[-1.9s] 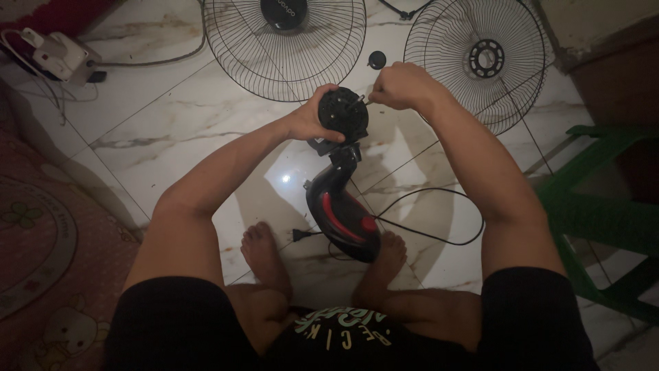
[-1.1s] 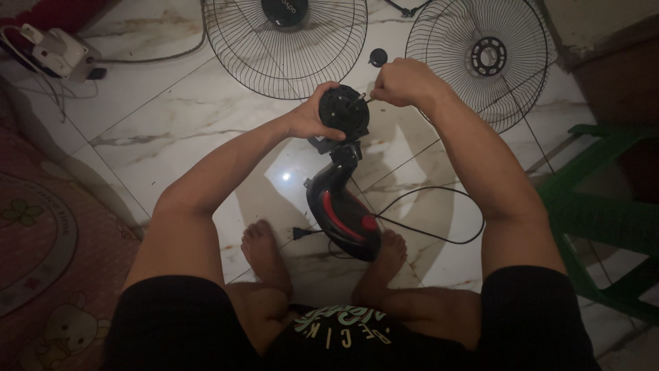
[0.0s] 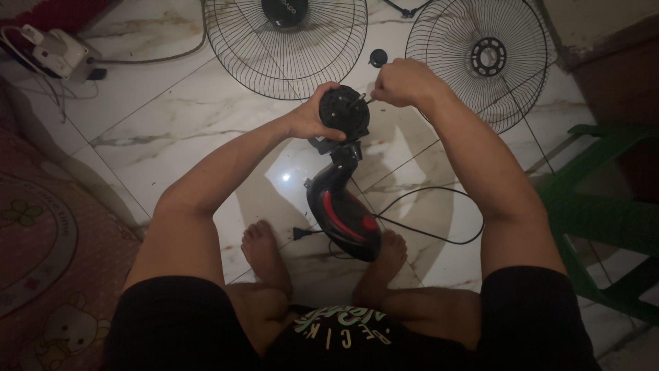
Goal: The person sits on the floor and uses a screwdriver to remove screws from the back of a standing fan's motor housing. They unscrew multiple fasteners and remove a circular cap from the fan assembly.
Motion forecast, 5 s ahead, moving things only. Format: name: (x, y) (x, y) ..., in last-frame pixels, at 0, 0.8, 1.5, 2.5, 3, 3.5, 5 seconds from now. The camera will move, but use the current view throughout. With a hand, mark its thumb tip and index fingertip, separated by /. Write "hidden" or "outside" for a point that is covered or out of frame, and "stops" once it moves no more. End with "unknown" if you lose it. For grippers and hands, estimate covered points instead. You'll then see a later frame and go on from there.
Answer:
right hand: (376, 96)/(382, 96) (380, 91)/(386, 91) (376, 95)/(387, 95) (375, 76)/(375, 65) (376, 94)/(368, 75) (376, 92)/(365, 69) (375, 72)/(379, 73)

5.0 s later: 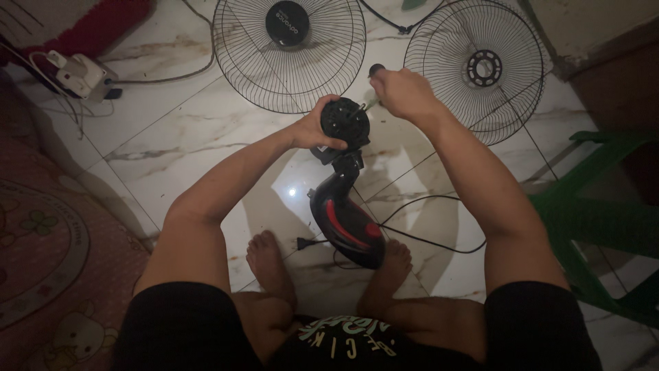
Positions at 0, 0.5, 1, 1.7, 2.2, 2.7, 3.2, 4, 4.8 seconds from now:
green-handled screwdriver: (373, 103) (376, 107) (375, 109) (383, 99) (364, 101) (364, 99) (362, 101) (368, 107) (404, 110)
right hand: (375, 85)/(379, 86) (377, 107)/(391, 103) (379, 117)/(381, 104) (370, 109)/(373, 110) (360, 118)/(366, 113) (359, 118)/(365, 116) (360, 118)/(366, 112) (362, 120)/(366, 114) (395, 119)/(398, 118)

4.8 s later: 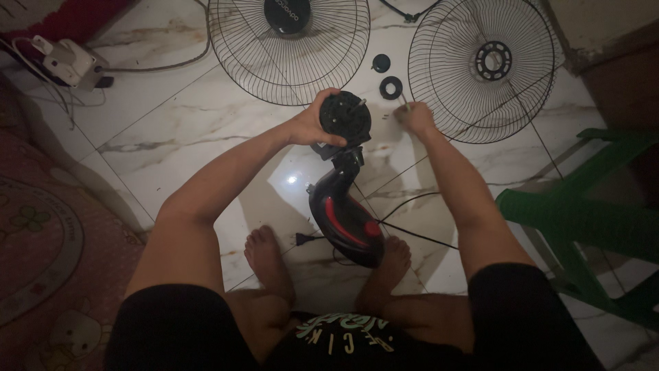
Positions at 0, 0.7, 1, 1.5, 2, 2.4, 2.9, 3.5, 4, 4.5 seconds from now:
green-handled screwdriver: (406, 105) (366, 84) (356, 87) (358, 87) (357, 89) (356, 91) (356, 85) stops
right hand: (396, 114)/(400, 113) (370, 80)/(376, 75) (356, 83)/(362, 77) (356, 81)/(363, 77) (348, 76)/(370, 85) (353, 95)/(362, 88) (356, 90)/(368, 80) (357, 93)/(369, 78) (356, 79)/(359, 65) (359, 63)/(367, 56)

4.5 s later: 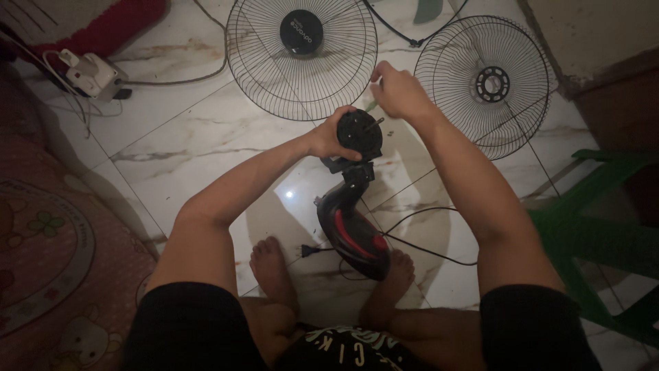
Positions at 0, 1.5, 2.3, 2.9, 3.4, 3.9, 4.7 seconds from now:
green-handled screwdriver: (373, 104) (374, 106) (373, 105) (370, 108) (368, 105) (360, 103) (351, 104)
right hand: (372, 84)/(380, 78) (370, 93)/(378, 82) (377, 106)/(378, 98) (372, 109)/(381, 103) (380, 108)/(377, 100) (361, 116)/(360, 114) (360, 122)/(361, 118)

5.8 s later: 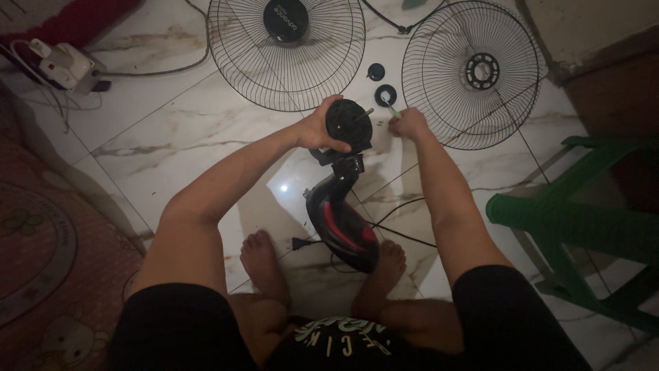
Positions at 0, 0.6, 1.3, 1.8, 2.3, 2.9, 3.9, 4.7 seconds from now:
green-handled screwdriver: (394, 112) (395, 88) (362, 119) (361, 117) stops
right hand: (390, 128)/(395, 128) (398, 101)/(397, 86) (367, 122)/(368, 117) (368, 122)/(367, 114) (368, 122)/(367, 114) (367, 121)/(367, 114) (358, 113)/(376, 117) (362, 119)/(364, 110)

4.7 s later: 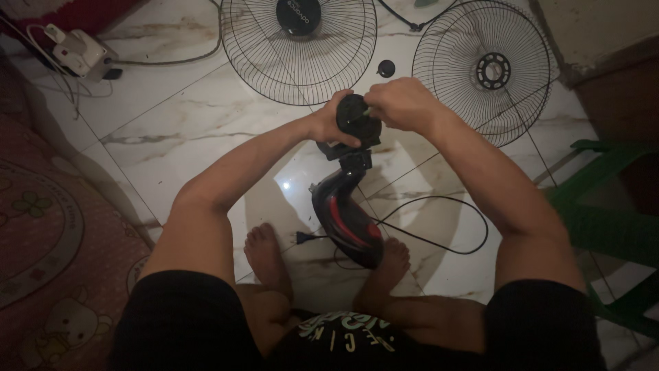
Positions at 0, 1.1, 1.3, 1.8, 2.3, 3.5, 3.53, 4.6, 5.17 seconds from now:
right hand: (373, 117)/(375, 108) (370, 113)/(385, 119) (370, 113)/(386, 119) (372, 117)/(367, 114) (361, 104)/(369, 99) (354, 110)/(365, 96) (353, 108)/(365, 97) (375, 105)/(375, 95) (372, 110)/(371, 98)

